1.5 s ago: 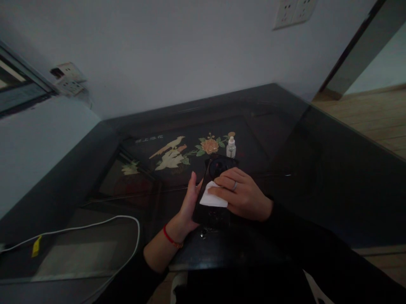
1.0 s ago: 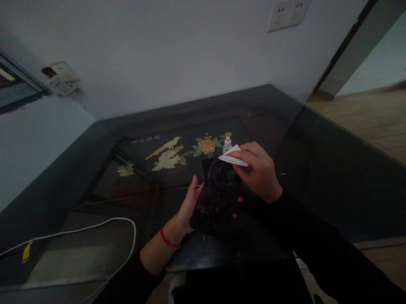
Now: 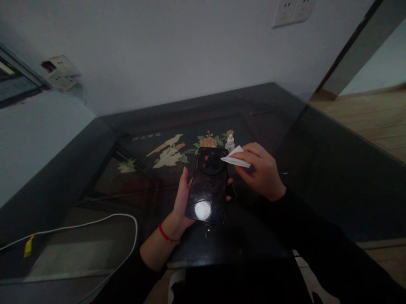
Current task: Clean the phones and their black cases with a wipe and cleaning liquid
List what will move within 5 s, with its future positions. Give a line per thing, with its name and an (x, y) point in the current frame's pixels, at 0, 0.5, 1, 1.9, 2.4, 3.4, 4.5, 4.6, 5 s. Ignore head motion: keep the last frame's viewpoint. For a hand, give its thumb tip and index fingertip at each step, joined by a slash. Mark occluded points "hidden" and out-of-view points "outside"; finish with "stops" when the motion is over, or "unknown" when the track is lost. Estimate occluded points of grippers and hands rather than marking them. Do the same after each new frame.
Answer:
black phone case with charm: (208, 183) (209, 184) (209, 181) (217, 188) (217, 183) (212, 182) (209, 182) (212, 184) (209, 182)
folded white wipe: (236, 158) (226, 182) (209, 214) (210, 193) (205, 212) (207, 230) (225, 199) (230, 181) (228, 190)
left hand: (188, 166)/(214, 162) (191, 169)/(215, 166) (191, 168)/(215, 167) (199, 173)/(223, 179) (197, 171)/(225, 178) (191, 169)/(219, 170) (189, 168)/(219, 167) (192, 170)/(219, 167) (189, 168)/(216, 164)
right hand: (235, 164)/(228, 162) (223, 185)/(219, 181) (211, 208)/(205, 206) (210, 194)/(206, 191) (206, 210)/(201, 208) (210, 220)/(203, 219) (224, 201)/(215, 198) (228, 185)/(221, 182) (225, 196)/(217, 192)

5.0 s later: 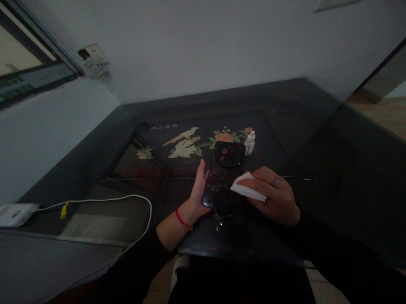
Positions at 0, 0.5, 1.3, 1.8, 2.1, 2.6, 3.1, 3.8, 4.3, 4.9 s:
black phone case with charm: (225, 177) (224, 177) (220, 171) (236, 190) (235, 186) (237, 186) (220, 175) (237, 200) (231, 188) (228, 186)
folded white wipe: (247, 187) (247, 178) (243, 196) (234, 184) (231, 219) (225, 224) (230, 218) (251, 163) (259, 166) (254, 174)
left hand: (206, 161)/(233, 160) (206, 160)/(232, 160) (201, 158)/(232, 158) (217, 168)/(242, 181) (217, 166)/(244, 176) (221, 169)/(254, 173) (203, 161)/(232, 162) (226, 172)/(248, 177) (215, 166)/(245, 174) (211, 165)/(240, 170)
right hand: (243, 192)/(235, 187) (246, 182)/(238, 180) (241, 202)/(231, 199) (235, 186)/(229, 181) (234, 215)/(221, 212) (226, 223)/(215, 218) (232, 212)/(223, 210) (251, 166)/(242, 161) (257, 169)/(250, 168) (249, 176)/(245, 176)

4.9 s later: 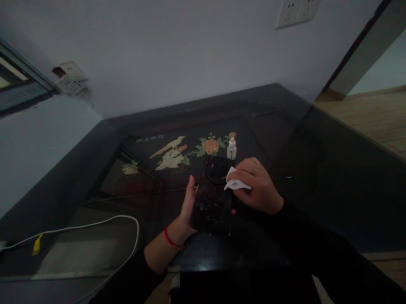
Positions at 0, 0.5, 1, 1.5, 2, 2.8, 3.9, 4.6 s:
black phone case with charm: (214, 194) (222, 202) (226, 210) (225, 210) (223, 204) stops
folded white wipe: (235, 180) (228, 185) (234, 173) (226, 196) (237, 174) (241, 171) (249, 164) (236, 179)
left hand: (196, 175)/(224, 176) (205, 179)/(228, 178) (211, 183)/(232, 180) (209, 182)/(234, 183) (205, 181)/(231, 179) (202, 178)/(231, 183) (200, 176)/(230, 177) (202, 179)/(228, 179)
right hand: (231, 182)/(228, 183) (225, 184)/(219, 183) (229, 175)/(225, 174) (224, 188)/(221, 186) (230, 177)/(227, 175) (232, 175)/(230, 172) (240, 166)/(235, 164) (229, 182)/(223, 178)

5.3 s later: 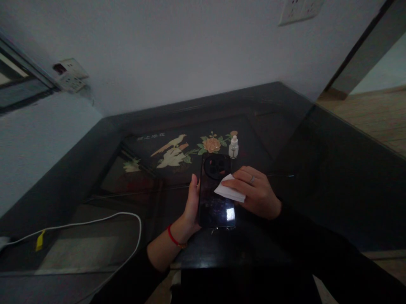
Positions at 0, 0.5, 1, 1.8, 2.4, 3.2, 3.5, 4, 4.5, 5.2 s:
black phone case with charm: (216, 190) (214, 189) (216, 191) (214, 190) (218, 195) (228, 212) (226, 213) (210, 184) (189, 176) (187, 180)
black smartphone: (214, 167) (214, 167) (214, 167) (214, 167) (214, 167) (214, 167) (214, 167) (214, 167) (214, 167) (230, 185)
folded white wipe: (229, 189) (233, 186) (244, 165) (243, 168) (245, 163) (237, 172) (229, 186) (257, 152) (241, 161) (240, 166)
left hand: (198, 173)/(222, 173) (196, 171)/(222, 170) (196, 171)/(229, 176) (194, 170)/(227, 173) (198, 172)/(233, 179) (213, 182)/(236, 182) (211, 181)/(235, 183) (196, 167)/(215, 164) (194, 170)/(182, 153) (210, 177)/(207, 162)
right hand: (226, 187)/(221, 185) (228, 185)/(223, 183) (239, 166)/(235, 166) (238, 170)/(232, 170) (238, 164)/(237, 165) (236, 173)/(231, 174) (229, 184)/(224, 185) (248, 154)/(249, 158) (235, 162)/(235, 164) (235, 166)/(233, 167)

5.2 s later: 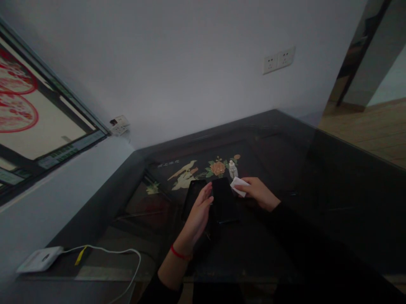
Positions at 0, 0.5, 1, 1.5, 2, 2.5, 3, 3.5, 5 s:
black smartphone: (223, 200) (223, 200) (230, 205) (234, 209) (230, 206) (233, 211) (233, 209) (233, 209) (231, 206)
folded white wipe: (239, 186) (237, 187) (245, 175) (231, 183) (231, 178) (226, 193) (233, 181) (227, 192) (230, 189)
left hand: (213, 196)/(210, 183) (218, 189)/(218, 182) (220, 192)/(232, 188) (223, 196)/(229, 186) (219, 193)/(229, 186) (218, 193)/(229, 187) (217, 193)/(228, 186) (217, 192)/(229, 188) (215, 191)/(225, 186)
right hand: (234, 186)/(233, 187) (233, 184)/(232, 186) (242, 175)/(239, 176) (238, 185)/(227, 181) (236, 184)/(225, 178) (235, 190)/(224, 186) (237, 185)/(228, 181) (234, 193)/(223, 190) (235, 192)/(223, 189)

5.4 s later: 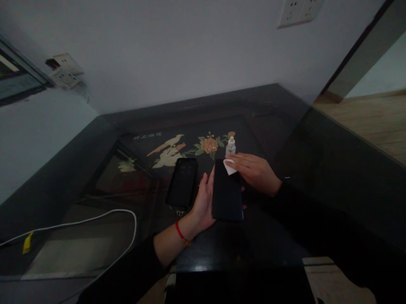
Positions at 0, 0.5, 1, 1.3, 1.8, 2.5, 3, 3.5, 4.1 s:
black smartphone: (228, 190) (227, 190) (226, 188) (226, 188) (226, 187) (223, 184) (219, 182) (213, 180) (207, 176)
folded white wipe: (230, 166) (221, 184) (218, 199) (231, 166) (228, 173) (220, 193) (224, 181) (219, 194) (222, 200)
left hand: (209, 172)/(220, 165) (207, 173)/(218, 166) (205, 173)/(216, 165) (206, 172)/(216, 165) (206, 172)/(216, 164) (204, 171)/(213, 163) (202, 171)/(211, 161) (199, 171)/(208, 161) (193, 168)/(207, 159)
right hand: (234, 172)/(222, 168) (229, 184)/(217, 180) (226, 194)/(214, 190) (234, 172)/(223, 168) (234, 177)/(222, 173) (227, 192)/(215, 189) (230, 185)/(217, 182) (224, 197)/(212, 194) (229, 198)/(217, 196)

